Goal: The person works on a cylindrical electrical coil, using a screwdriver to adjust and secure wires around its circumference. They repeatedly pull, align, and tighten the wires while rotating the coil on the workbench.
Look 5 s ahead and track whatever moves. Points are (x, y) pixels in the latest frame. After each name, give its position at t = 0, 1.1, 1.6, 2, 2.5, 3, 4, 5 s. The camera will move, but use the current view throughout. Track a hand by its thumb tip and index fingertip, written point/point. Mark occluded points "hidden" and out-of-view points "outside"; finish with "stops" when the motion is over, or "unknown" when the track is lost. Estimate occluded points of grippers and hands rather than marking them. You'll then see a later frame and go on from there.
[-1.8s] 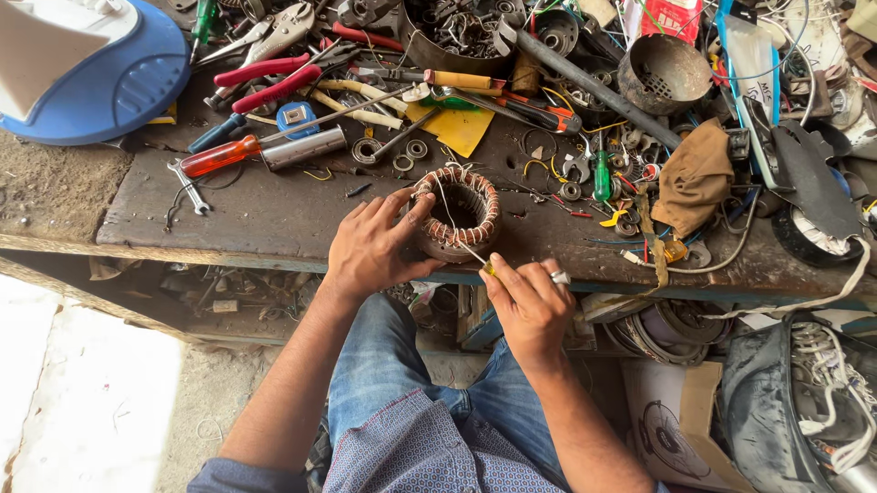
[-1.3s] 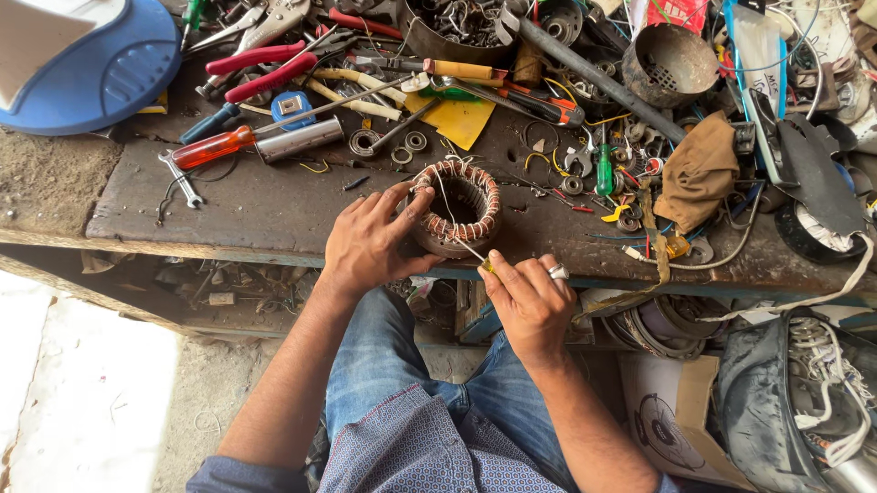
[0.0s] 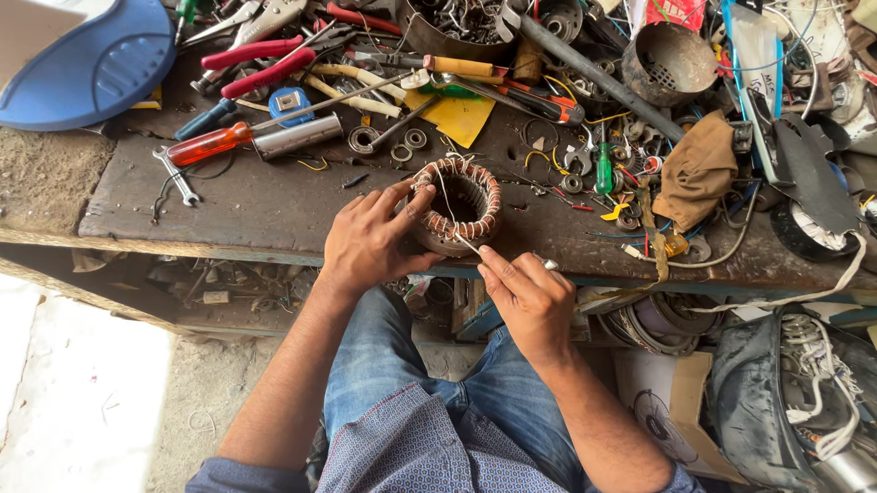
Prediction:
small yellow-handled screwdriver: (478, 252) (487, 254) (480, 250) (485, 249) (491, 252) (573, 212) (544, 238) (531, 241)
left hand: (435, 259)/(431, 185) (434, 256)/(429, 183) (434, 255)/(429, 182) (433, 259)/(429, 185) (434, 260)/(429, 185) (445, 258)/(424, 186) (445, 233)/(438, 227) (411, 221)/(397, 200)
right hand: (482, 269)/(482, 246) (473, 260)/(474, 240) (467, 251)/(477, 242) (471, 231)/(486, 250) (476, 242)/(486, 240) (570, 220)/(567, 210) (532, 233)/(534, 228) (515, 231)/(518, 235)

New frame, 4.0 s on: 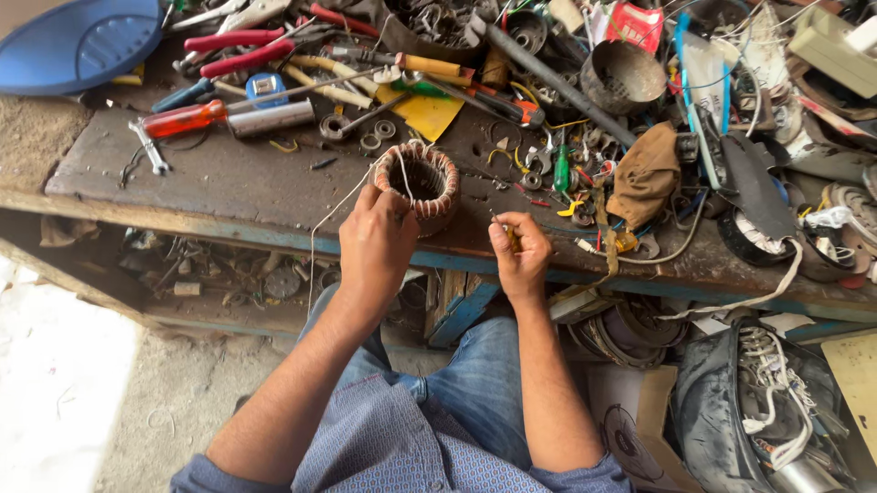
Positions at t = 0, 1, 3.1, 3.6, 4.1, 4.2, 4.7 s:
small yellow-handled screwdriver: (506, 231) (493, 233) (455, 219) (450, 220) (460, 218) (462, 216) (485, 231)
left hand: (409, 217)/(402, 211) (377, 202)/(364, 181) unknown
right hand: (495, 226)/(497, 222) (478, 222)/(482, 227) (443, 220)/(452, 224) (436, 222)/(447, 226) (446, 216)/(455, 220) (449, 215)/(458, 219) (469, 223)/(475, 225)

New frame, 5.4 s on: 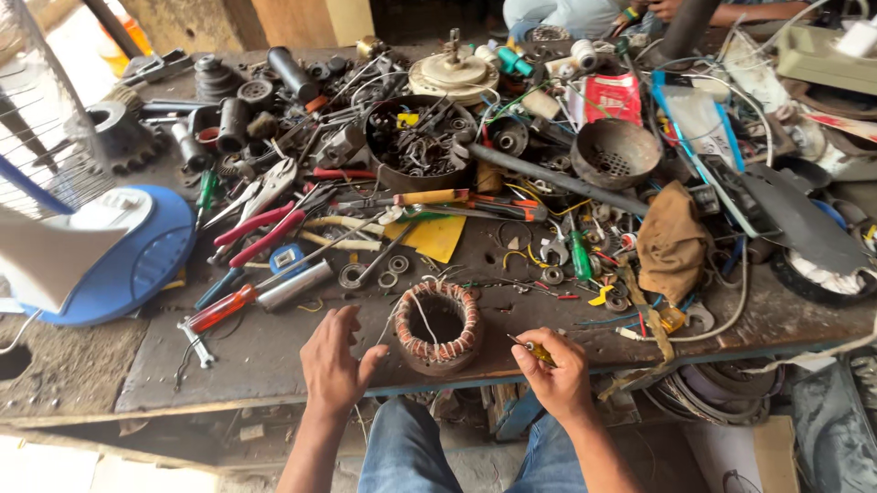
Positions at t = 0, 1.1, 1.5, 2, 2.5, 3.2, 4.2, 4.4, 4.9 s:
small yellow-handled screwdriver: (533, 349) (492, 386) (472, 371) (548, 316) (556, 330) (551, 330) (526, 326) (528, 325) (535, 336)
left hand: (393, 346)/(357, 309) (382, 325)/(360, 317) (383, 324)/(361, 318) (389, 338)/(364, 321) (392, 375)/(384, 343) (400, 386)/(365, 348) (393, 353)/(367, 340) (395, 354)/(368, 338) (392, 364)/(365, 349)
right hand: (516, 347)/(522, 343) (477, 386)/(478, 370) (468, 372)/(470, 361) (531, 313)/(534, 302) (549, 325)/(555, 315) (545, 325)/(550, 318) (534, 311)/(540, 311) (535, 310)/(541, 312) (545, 318)/(552, 327)

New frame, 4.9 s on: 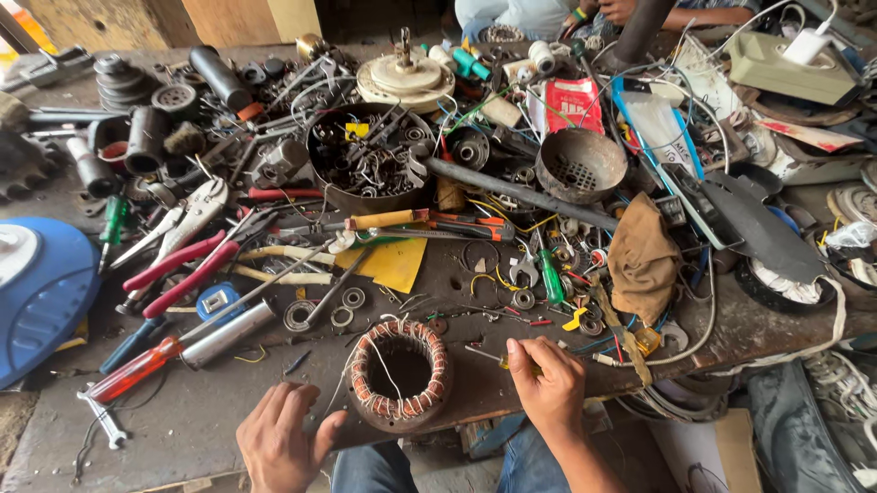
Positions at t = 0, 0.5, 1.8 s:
left hand: (346, 408)/(313, 393) (341, 393)/(312, 385) (341, 389)/(311, 384)

